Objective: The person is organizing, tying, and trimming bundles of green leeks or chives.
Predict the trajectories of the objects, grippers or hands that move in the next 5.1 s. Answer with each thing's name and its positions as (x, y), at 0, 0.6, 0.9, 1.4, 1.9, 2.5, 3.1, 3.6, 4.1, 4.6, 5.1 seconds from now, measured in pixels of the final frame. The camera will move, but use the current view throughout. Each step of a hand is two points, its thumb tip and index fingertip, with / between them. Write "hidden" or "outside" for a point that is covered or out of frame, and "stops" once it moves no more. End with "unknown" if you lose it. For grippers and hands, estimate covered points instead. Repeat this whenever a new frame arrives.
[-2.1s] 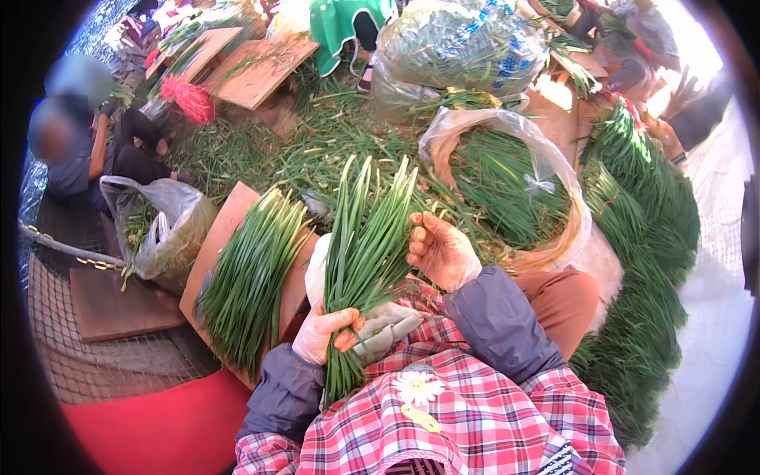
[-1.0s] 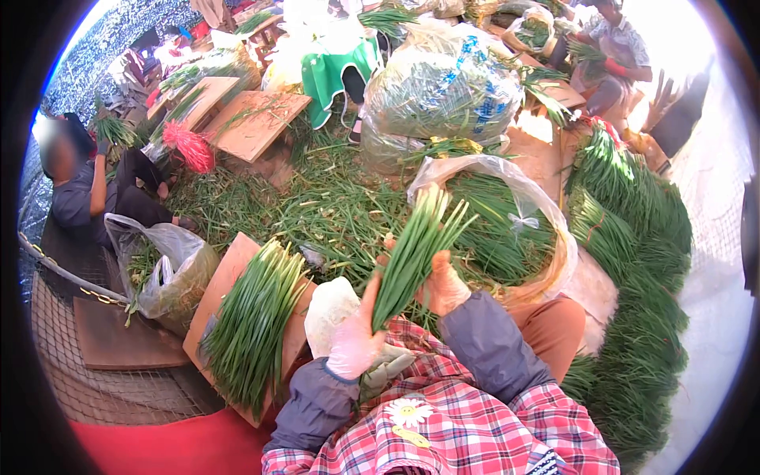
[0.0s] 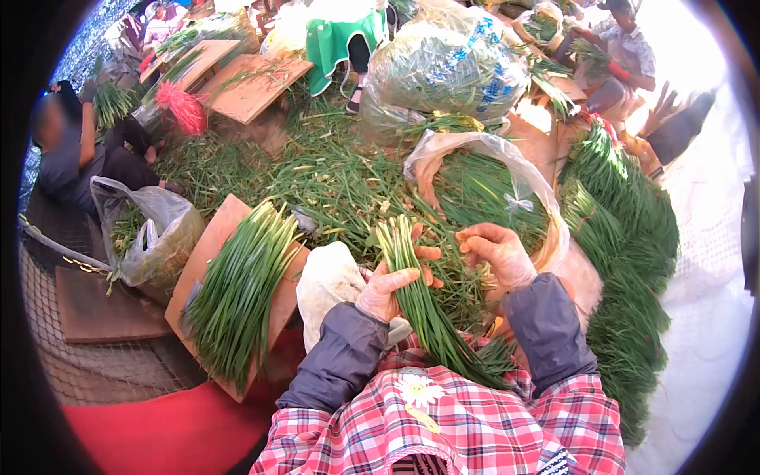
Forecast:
small handful of green chives: (422, 309) (418, 312) (424, 314) (424, 317) (429, 319) (443, 311) (433, 316) (435, 326) (413, 314) (404, 313) (400, 314)
left hand: (413, 272)/(418, 229) (416, 274)/(411, 237) (427, 274)/(422, 251) (429, 274)/(428, 253) (416, 273)/(431, 261) (444, 271)/(449, 249) (435, 282)/(431, 248) (440, 295)/(450, 283) (394, 279)/(401, 245) (385, 276)/(388, 255) (397, 278)/(399, 253)
right hand: (466, 243)/(458, 235) (450, 225)/(445, 209) (403, 257)/(395, 226) (404, 260)/(410, 256) (409, 257)/(411, 246) (435, 243)/(430, 240) (465, 221)/(458, 206) (431, 277)/(431, 274) (550, 179)/(553, 191) (415, 301)/(419, 289) (423, 265)/(429, 260)

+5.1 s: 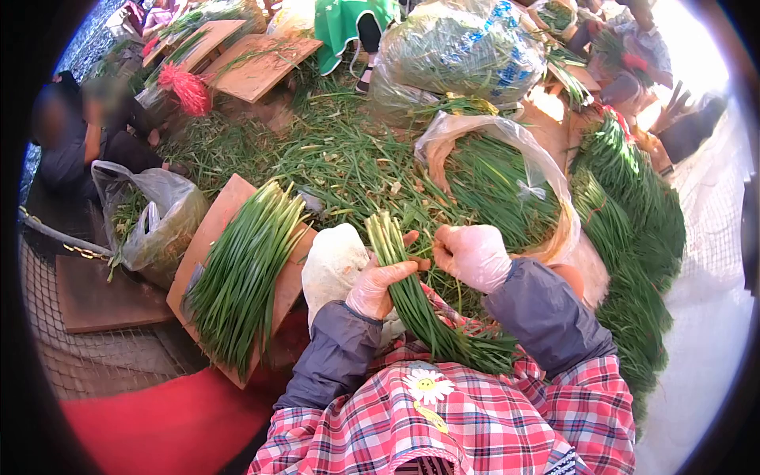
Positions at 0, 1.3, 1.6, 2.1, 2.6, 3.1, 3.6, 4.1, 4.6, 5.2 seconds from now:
small handful of green chives: (413, 303) (401, 204) (434, 175) (449, 109) (159, 197) (227, 263) hidden hidden hidden hidden
large bundle of green chives: (243, 271) (243, 271) (243, 271) (243, 271) (243, 271) (243, 271) (243, 271) (248, 266) (258, 263) (256, 265)
left hand: (411, 264)/(413, 237) (403, 202)/(389, 191) (380, 219)/(383, 195) (367, 294)/(374, 288) (267, 261)/(224, 226) (251, 264)/(246, 248) (255, 255)/(229, 221) (258, 255)/(234, 216) (258, 258)/(232, 224) (280, 272)/(237, 228)
right hand: (438, 251)/(445, 245) (429, 189)/(379, 184) (426, 172)/(418, 170) (428, 109)/(426, 107) (205, 186)/(204, 169) (255, 244)/(241, 238) (255, 227)/(254, 224) (249, 216)/(242, 190) (293, 243)/(296, 240) (304, 236)/(306, 234)

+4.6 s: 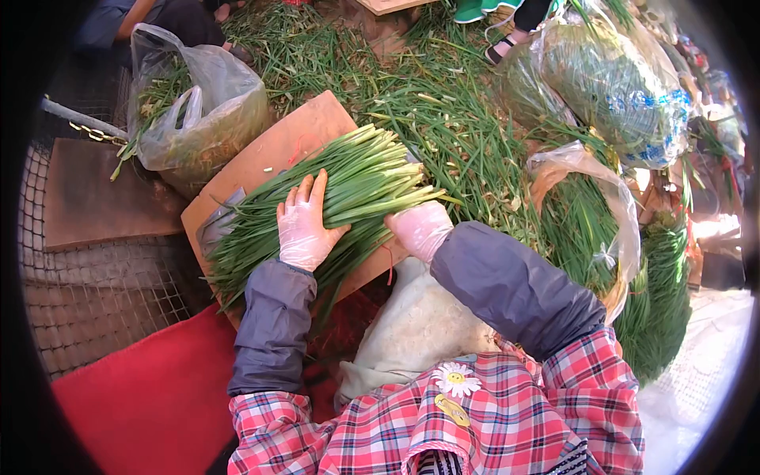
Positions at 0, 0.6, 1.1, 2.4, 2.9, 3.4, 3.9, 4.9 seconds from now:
large bundle of green chives: (321, 214) (313, 210) (313, 210) (313, 210) (314, 213) (314, 259) (321, 259) (325, 262)
red plastic tie string: (391, 271) (391, 271) (391, 271) (332, 264) (342, 180) (366, 228) (362, 224) (348, 218)
left hand: (341, 228)/(320, 171) (369, 260)/(333, 184) unknown
right hand: (396, 227)/(398, 221) (409, 220)/(409, 215) (413, 175)/(440, 157) (365, 257)/(362, 248) (346, 173)/(345, 163) (361, 206)/(362, 199) (360, 208)/(361, 202) (339, 205)/(348, 207)

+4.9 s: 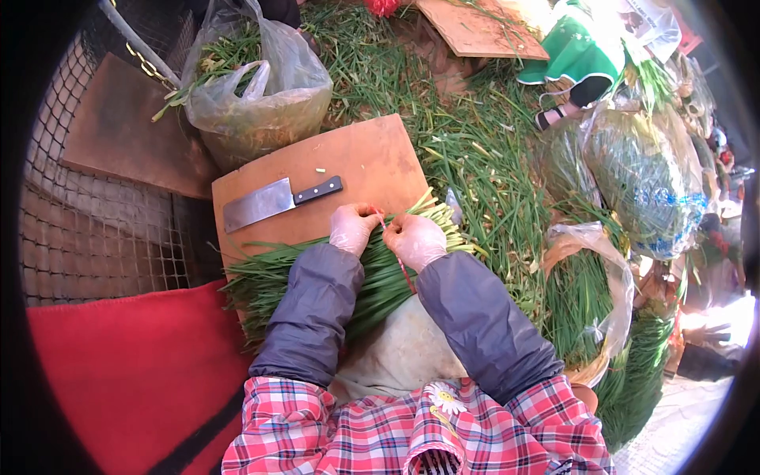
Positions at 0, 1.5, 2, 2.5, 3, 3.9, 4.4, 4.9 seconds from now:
large bundle of green chives: (350, 275) (350, 277) (298, 237) (332, 173) (337, 164) (418, 224) (413, 223) (423, 220)
red plastic tie string: (393, 243) (397, 270) (399, 240) hidden hidden (354, 247) (391, 259) (395, 253)
left hand: (379, 217)/(377, 214) (404, 340)/(405, 323) (380, 294)/(382, 254) (400, 233)/(403, 213) (386, 214)/(394, 200) (305, 246)/(305, 215) (330, 275)/(337, 251) (371, 231)/(386, 213)
right hand: (391, 230)/(395, 233) (407, 213)/(407, 161) (402, 293)/(425, 192) (381, 278)/(390, 200) (372, 258)/(385, 210) (372, 277)/(359, 264) (400, 251)/(395, 255) (405, 247)/(398, 252)

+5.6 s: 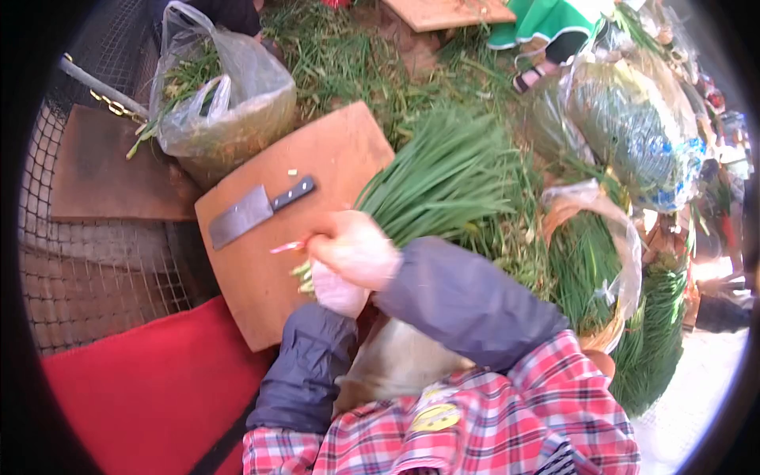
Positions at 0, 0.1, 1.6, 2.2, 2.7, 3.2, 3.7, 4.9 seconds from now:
large bundle of green chives: (410, 199) (408, 193) (147, 330) (278, 244) (306, 238) (294, 236) (298, 245) (299, 252)
cleaver with black handle: (262, 208) (262, 208) (251, 213) (452, 136) (420, 189) (402, 218) (399, 224) (425, 172)
red plastic tie string: (292, 247) (293, 198) (194, 330) hidden hidden hidden hidden (310, 242)
left hand: (368, 257)/(348, 231) (368, 267)/(343, 237) (166, 373)/(149, 316) (307, 269)/(277, 203) (374, 244)/(346, 167) (368, 233)/(350, 182) (371, 247)/(349, 184) (332, 275)/(304, 210)
right hand: (320, 235)/(312, 235) (300, 198)/(291, 204) (295, 238)/(275, 202) (465, 191)/(471, 162) (449, 252)/(450, 223) (432, 269)/(437, 250) (428, 272)/(437, 264) (442, 217)/(448, 202)

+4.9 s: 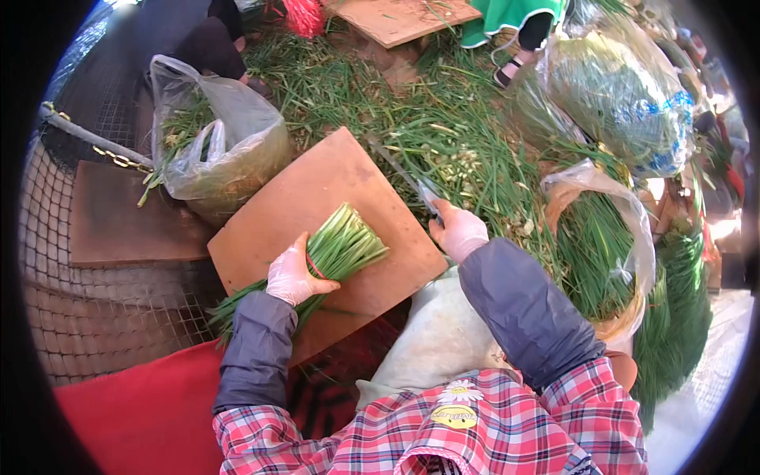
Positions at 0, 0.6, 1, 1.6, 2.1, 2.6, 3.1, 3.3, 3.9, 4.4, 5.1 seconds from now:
large bundle of green chives: (303, 273) (331, 317) (451, 344) (496, 371) (493, 367) (469, 362) (490, 370) (491, 372) (433, 366) (517, 427) (634, 333)
cleaver with black handle: (411, 183) (291, 228) stops
red plastic tie string: (312, 264) (348, 311) (465, 344) (492, 368) (487, 359) (469, 347) (489, 363) (489, 365) (463, 350) (543, 406) (647, 312)
left hand: (335, 291)/(304, 235) (308, 309)/(343, 286) (464, 350)/(458, 298) (512, 381)/(501, 325) (510, 375)/(494, 319) (490, 364)/(469, 309) (510, 380)/(485, 326) (510, 382)/(487, 327) (449, 379)/(436, 320) outside/(462, 416) (618, 325)/(612, 265)
right hand: (430, 223)/(435, 208) (401, 203)/(399, 203) (518, 313)/(535, 280) (568, 346)/(581, 319) (606, 297)/(608, 290) (609, 362)/(610, 350) (550, 340)/(551, 324) (591, 288)/(593, 284) (570, 326)/(565, 316) (610, 432)/(717, 293) (614, 370)/(668, 355)

